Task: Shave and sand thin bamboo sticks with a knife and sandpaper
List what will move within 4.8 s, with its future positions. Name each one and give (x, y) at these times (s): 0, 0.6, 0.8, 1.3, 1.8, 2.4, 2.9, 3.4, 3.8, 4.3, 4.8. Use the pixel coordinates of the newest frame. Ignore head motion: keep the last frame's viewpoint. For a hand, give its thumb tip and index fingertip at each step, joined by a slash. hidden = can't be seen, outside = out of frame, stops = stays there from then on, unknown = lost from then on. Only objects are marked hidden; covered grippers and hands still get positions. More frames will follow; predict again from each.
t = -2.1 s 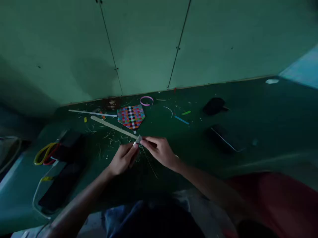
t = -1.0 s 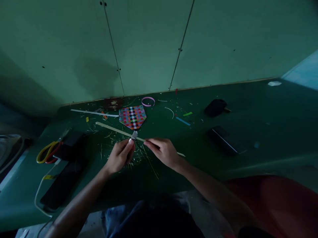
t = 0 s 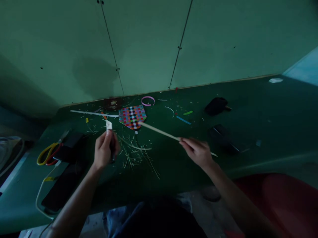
flat bamboo stick: (178, 139) (142, 139) (137, 140) (137, 141) (135, 139) (139, 141) (142, 140) (168, 136) (151, 135) (149, 140) (150, 141)
utility knife: (111, 139) (131, 148) (129, 149) (130, 151) (130, 151) (115, 142) (116, 143) (108, 139) (129, 147) stops
left hand: (114, 131)/(118, 141) (134, 141)/(135, 151) (133, 139)/(134, 150) (135, 141)/(137, 153) (135, 141)/(135, 154) (117, 131)/(120, 143) (120, 133)/(123, 145) (111, 128)/(114, 137) (133, 139)/(135, 149) stops
right hand: (180, 143)/(176, 141) (143, 139)/(141, 140) (135, 140)/(132, 141) (136, 143)/(131, 140) (135, 144)/(134, 142) (138, 144)/(137, 142) (143, 141)/(136, 137) (164, 136)/(156, 133) (149, 137)/(139, 132) (135, 139)/(137, 145) (135, 139)/(144, 147)

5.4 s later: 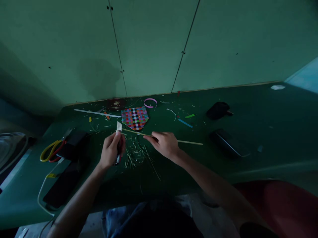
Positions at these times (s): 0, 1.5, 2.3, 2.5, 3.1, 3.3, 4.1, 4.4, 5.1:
flat bamboo stick: (162, 138) (162, 141) (156, 145) (154, 151) (145, 146) (142, 142) (139, 139) stops
utility knife: (118, 141) (124, 144) (126, 144) (124, 143) (119, 141) (131, 150) (135, 154) (135, 155) (124, 146)
left hand: (119, 131)/(123, 140) (128, 135)/(130, 145) (128, 135)/(131, 143) (129, 135)/(129, 143) (121, 130)/(125, 136) (136, 139)/(136, 150) (141, 145)/(139, 160) (141, 145)/(139, 160) (128, 136)/(129, 149)
right hand: (144, 137)/(154, 144) (144, 138)/(154, 147) (147, 143)/(145, 146) (143, 146)/(137, 146) (142, 149)/(136, 146) (142, 145)/(139, 146) (141, 146)/(135, 144) (142, 146)/(137, 147) (143, 147)/(142, 148)

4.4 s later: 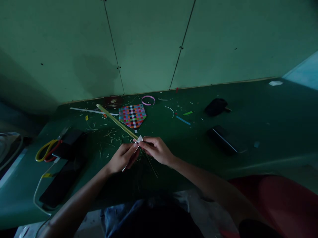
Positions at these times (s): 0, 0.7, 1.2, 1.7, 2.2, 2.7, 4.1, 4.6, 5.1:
flat bamboo stick: (135, 137) (136, 137) (153, 139) (153, 142) (156, 141) (154, 139) (154, 142) (165, 138) (156, 143)
utility knife: (132, 153) (121, 144) (112, 139) (111, 139) (113, 140) (131, 148) (131, 148) (113, 139) (134, 150)
left hand: (138, 143)/(136, 158) (124, 134)/(126, 147) (114, 130)/(118, 142) (122, 134)/(122, 132) (117, 131)/(124, 134) (135, 139)/(137, 149) (136, 141)/(136, 151) (113, 127)/(118, 137) (140, 141)/(140, 154)
right hand: (138, 144)/(134, 145) (140, 144)/(139, 146) (157, 144)/(154, 146) (158, 145)/(155, 147) (150, 142)/(147, 144) (146, 138)/(141, 139) (139, 140)/(134, 138) (151, 135)/(147, 132) (141, 141)/(142, 147)

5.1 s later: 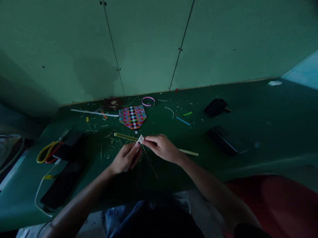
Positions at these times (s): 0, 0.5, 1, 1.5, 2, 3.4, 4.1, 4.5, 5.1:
flat bamboo stick: (156, 144) (157, 144) (167, 138) (156, 145) (156, 145) (158, 144) (158, 145) (159, 144) (161, 143)
utility knife: (134, 151) (134, 150) (113, 140) (135, 151) stops
left hand: (140, 142)/(140, 155) (138, 142)/(137, 155) (113, 129)/(118, 138) (141, 143)/(139, 157) stops
right hand: (142, 142)/(142, 148) (141, 141)/(151, 149) (151, 134)/(159, 142) (144, 142)/(141, 146) (142, 141)/(143, 148) (144, 142)/(140, 143) (142, 140)/(147, 148) (142, 141)/(151, 147) (145, 140)/(145, 141)

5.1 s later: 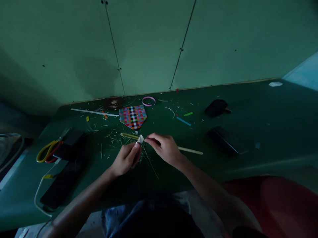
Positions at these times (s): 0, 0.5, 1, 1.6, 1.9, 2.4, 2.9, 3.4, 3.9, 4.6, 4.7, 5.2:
flat bamboo stick: (161, 143) (159, 145) (161, 145) (169, 142) (163, 144) (160, 144) (159, 145) (163, 145) (167, 143) (164, 146) stops
utility knife: (135, 151) (135, 151) (134, 151) (122, 143) (135, 150) (132, 148) (133, 149) (131, 148) (121, 144) (135, 150) stops
left hand: (139, 143)/(139, 156) (139, 144)/(139, 157) (138, 143)/(138, 156) (122, 134)/(127, 144) (138, 143)/(140, 154) (136, 141)/(138, 152) (136, 141)/(138, 153) (135, 141)/(137, 153) (122, 135)/(127, 145) (140, 142)/(142, 154) (139, 142)/(141, 153) (138, 142)/(138, 156)
right hand: (145, 140)/(145, 141) (143, 140)/(144, 145) (142, 141)/(153, 147) (149, 137)/(157, 143) (145, 141)/(144, 143) (139, 139)/(142, 144) (139, 139)/(140, 145) (138, 139)/(150, 147) (144, 139)/(147, 142) (142, 140)/(142, 147) stops

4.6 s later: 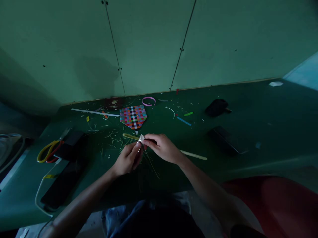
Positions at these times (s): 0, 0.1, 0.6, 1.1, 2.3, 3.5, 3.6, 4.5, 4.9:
flat bamboo stick: (164, 146) (164, 146) (166, 147) (170, 146) (167, 147) (168, 147) stops
utility knife: (136, 150) (136, 150) (135, 150) (132, 148) (135, 150) (135, 150) (135, 150) (121, 144) (134, 149)
left hand: (141, 142)/(142, 154) (140, 142)/(142, 153) (139, 142)/(139, 156) (136, 141)/(137, 154) (139, 142)/(139, 156) (139, 143)/(138, 156) (139, 142)/(138, 156) (122, 133)/(126, 145) (138, 142)/(138, 155)
right hand: (143, 140)/(143, 147) (142, 139)/(144, 147) (141, 140)/(142, 145) (140, 140)/(154, 147) (142, 139)/(151, 149) (142, 141)/(149, 148) (142, 140)/(150, 148) (143, 138)/(154, 147) (142, 139)/(151, 147)

